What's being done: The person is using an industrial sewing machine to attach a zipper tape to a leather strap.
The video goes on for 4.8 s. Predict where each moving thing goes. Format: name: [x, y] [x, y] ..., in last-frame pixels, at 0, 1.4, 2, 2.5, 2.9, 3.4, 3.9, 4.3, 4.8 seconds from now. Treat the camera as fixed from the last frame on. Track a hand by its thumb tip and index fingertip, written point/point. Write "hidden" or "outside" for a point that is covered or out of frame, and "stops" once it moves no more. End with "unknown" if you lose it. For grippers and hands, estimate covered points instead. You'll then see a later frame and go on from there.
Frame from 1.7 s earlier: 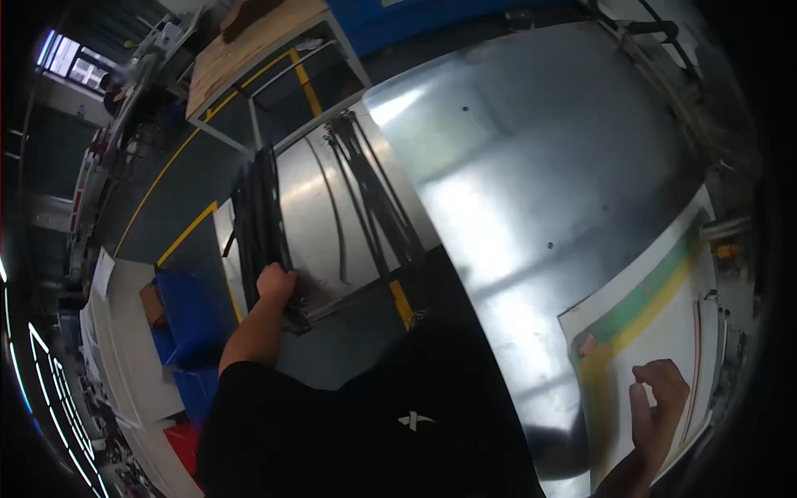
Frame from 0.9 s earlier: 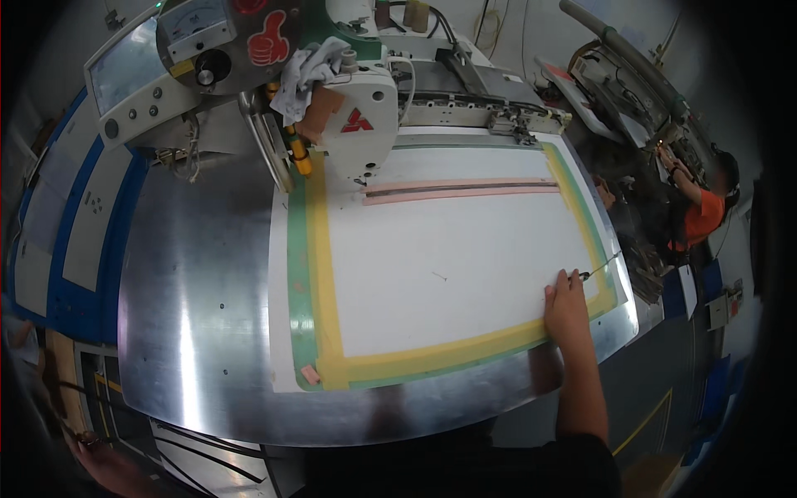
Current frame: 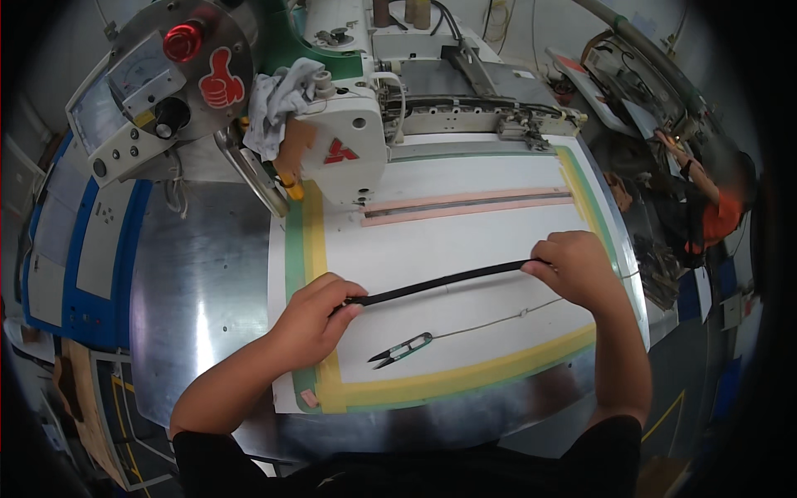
black zipper strap: [442, 280] [466, 201] [464, 202] [464, 201] [465, 200] [474, 201] [423, 211] [452, 207] [464, 206]
left hand: [353, 311]/[362, 297] [334, 241]/[358, 220] [343, 246]/[358, 223] [339, 246]/[361, 220] [338, 244]/[362, 218] [341, 247]/[362, 219] [338, 244]/[361, 215] [330, 240]/[352, 215] [322, 244]/[345, 215]
right hand: [526, 283]/[538, 256] [401, 223]/[388, 223] [401, 224]/[383, 226] [398, 223]/[384, 224] [401, 223]/[382, 224] [383, 211]/[393, 198] [435, 209]/[447, 188] [519, 203]/[533, 182] [563, 201]/[580, 183]

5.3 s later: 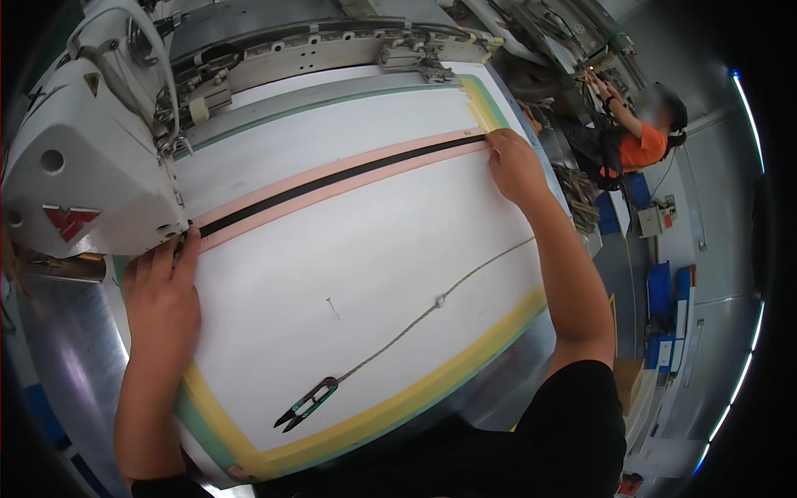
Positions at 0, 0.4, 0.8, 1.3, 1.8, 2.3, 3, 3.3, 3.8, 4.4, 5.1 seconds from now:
black zipper strap: [342, 176] [336, 176] [314, 186] [320, 180] [322, 178] [323, 180] [326, 177] [321, 178] [318, 180] [313, 185] [306, 185]
left hand: [177, 278]/[188, 233] [190, 272]/[195, 225] [216, 278]/[198, 231] [219, 291]/[194, 241] [217, 291]/[194, 250] [220, 292]/[189, 234] [223, 288]/[190, 233] [228, 285]/[193, 230] unknown
right hand: [496, 151]/[489, 143] [491, 149]/[489, 148] [359, 205]/[343, 183] [258, 250]/[236, 226] [260, 246]/[241, 225] [258, 256]/[238, 230] [253, 242]/[231, 221] [260, 239]/[242, 219] [260, 244]/[240, 221] stops

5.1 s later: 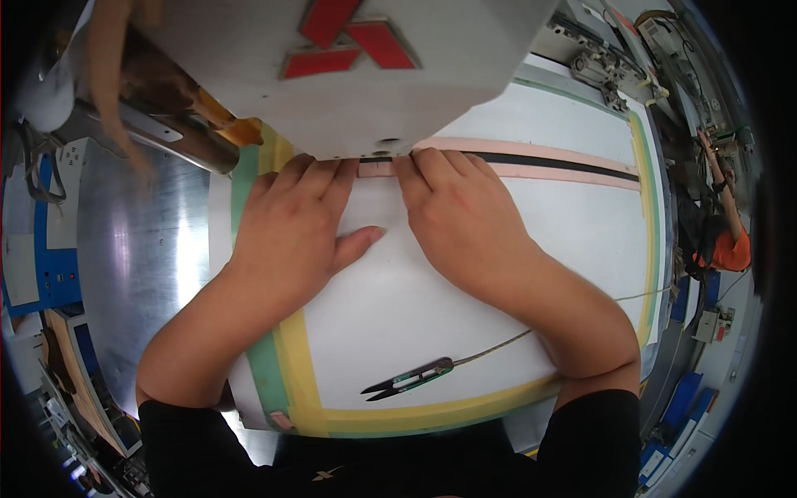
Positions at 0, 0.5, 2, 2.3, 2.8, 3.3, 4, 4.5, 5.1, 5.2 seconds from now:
black zipper strap: [496, 157] [515, 161] [492, 165] [478, 167] [499, 163] [500, 158] [496, 157] [476, 158] [462, 160] [449, 159]
white template board with taped edges: [471, 247] [472, 244] [467, 246] [455, 248] [463, 244] [468, 237] [462, 237] [436, 239] [414, 240] [405, 242]
left hand: [362, 234]/[348, 161] [379, 229]/[373, 165] [424, 239]/[392, 165] [443, 242]/[415, 167] [500, 232]/[479, 161] [528, 224]/[509, 158] [547, 221]/[534, 160] stops
right hand: [424, 203]/[409, 160] [419, 202]/[410, 167] [549, 205]/[543, 183] [582, 206]/[575, 183] [595, 199]/[587, 175] [595, 198]/[588, 181] [584, 198]/[577, 176] [573, 202]/[569, 172] [570, 207]/[565, 176] [569, 205]/[560, 173]

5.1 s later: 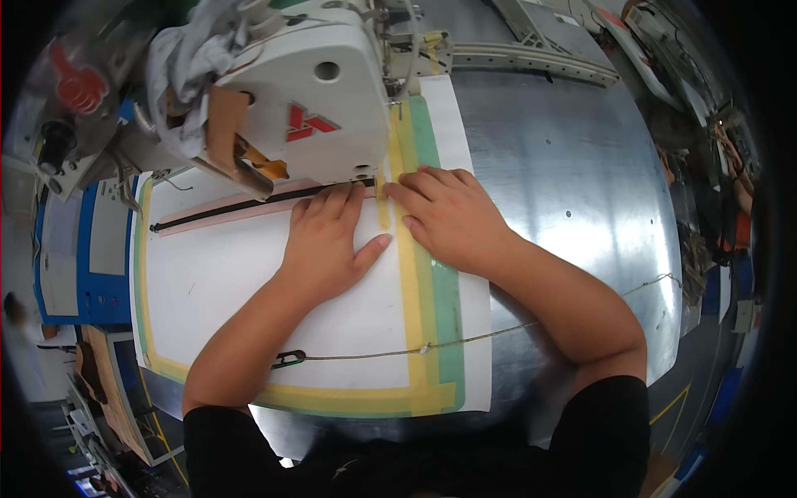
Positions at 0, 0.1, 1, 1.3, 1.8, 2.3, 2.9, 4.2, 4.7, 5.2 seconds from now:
black zipper strap: [261, 202] [253, 204] [279, 194] [282, 192] [279, 191] [277, 192] [283, 183] [277, 183] [278, 191] [282, 189]
thread snips on a cord: [288, 359] [288, 359] [332, 362] [358, 295] [437, 190] [439, 173] [547, 269] [579, 378] [594, 366] [382, 330]
white template board with taped edges: [274, 261] [271, 262] [311, 253] [318, 245] stops
left hand: [379, 239]/[358, 187] [379, 240]/[359, 187] [294, 237]/[270, 201] [302, 232]/[274, 195] [305, 231]/[277, 195] [307, 228]/[278, 194] [299, 216]/[275, 188] [271, 220]/[253, 191] [295, 223]/[269, 192] [294, 229]/[271, 195]
right hand: [409, 219]/[392, 189] [408, 217]/[384, 188] [356, 390]/[331, 367] [383, 325]/[366, 300] [427, 205]/[445, 188] [435, 192]/[455, 188] [538, 284]/[554, 264] [573, 382]/[583, 380] [585, 367]/[591, 364] [408, 295]/[410, 258]

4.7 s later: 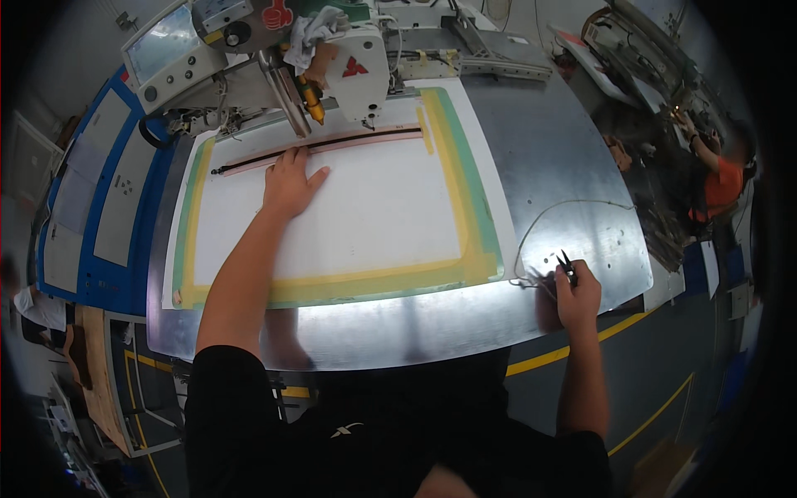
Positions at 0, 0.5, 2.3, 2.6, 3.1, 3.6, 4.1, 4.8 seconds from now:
black zipper strap: [311, 147] [315, 145] [416, 130] [444, 122] [451, 123] [455, 120] [452, 117] [423, 127]
thread snips on a cord: [568, 269] [389, 234] [527, 216] [494, 208] [406, 201] stops
white template board with taped edges: [330, 199] [330, 199] [407, 187] [438, 181] stops
left hand: [322, 170]/[303, 149] [322, 172]/[306, 151] [344, 178]/[328, 149] [374, 181]/[362, 143] [379, 179]/[368, 140] [376, 176]/[370, 140] [373, 172]/[356, 140] [367, 173]/[366, 149]
right hand: [560, 272]/[566, 272] [408, 200]/[408, 179] [536, 219]/[534, 200] [509, 221]/[513, 211] [409, 154]/[412, 151] [403, 142]/[404, 137] [377, 141]/[370, 128] [366, 128]/[363, 125]

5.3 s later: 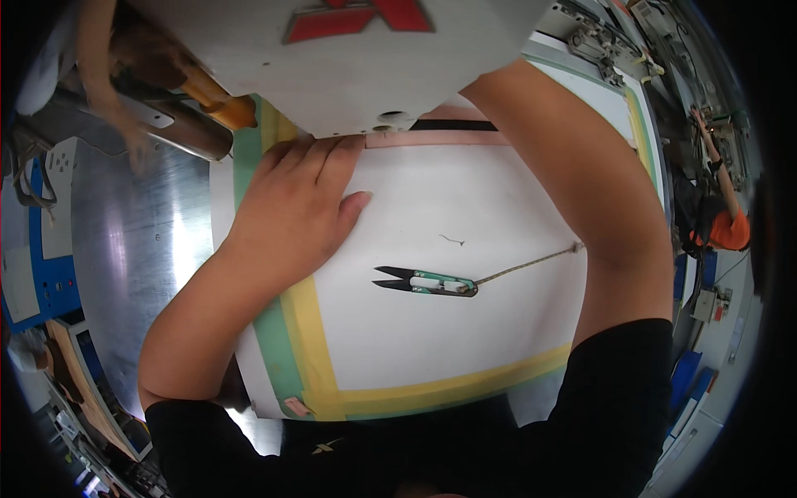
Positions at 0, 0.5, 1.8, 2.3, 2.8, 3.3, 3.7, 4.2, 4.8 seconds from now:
black zipper strap: [473, 124] [440, 123] [518, 128] [515, 129] [512, 128] [515, 130] [516, 129] [532, 132] [468, 121]
white template board with taped edges: [479, 222] [479, 222] [479, 222] [479, 222] [479, 222] [479, 222] [479, 222] [479, 223] [444, 223]
left hand: [351, 198]/[354, 137] [359, 193]/[358, 130] [359, 189]/[354, 126] [363, 196]/[356, 130] [361, 197]/[354, 128] [366, 197]/[357, 130] [371, 197]/[359, 133] [360, 196]/[349, 128] [383, 192]/[348, 125]
right hand: [346, 94]/[337, 89] [400, 101]/[385, 79] [438, 167]/[418, 135] [440, 172]/[421, 137] [437, 171]/[421, 138] [432, 169]/[421, 138] [428, 173]/[418, 135] [453, 172]/[456, 128] [477, 168]/[483, 131]

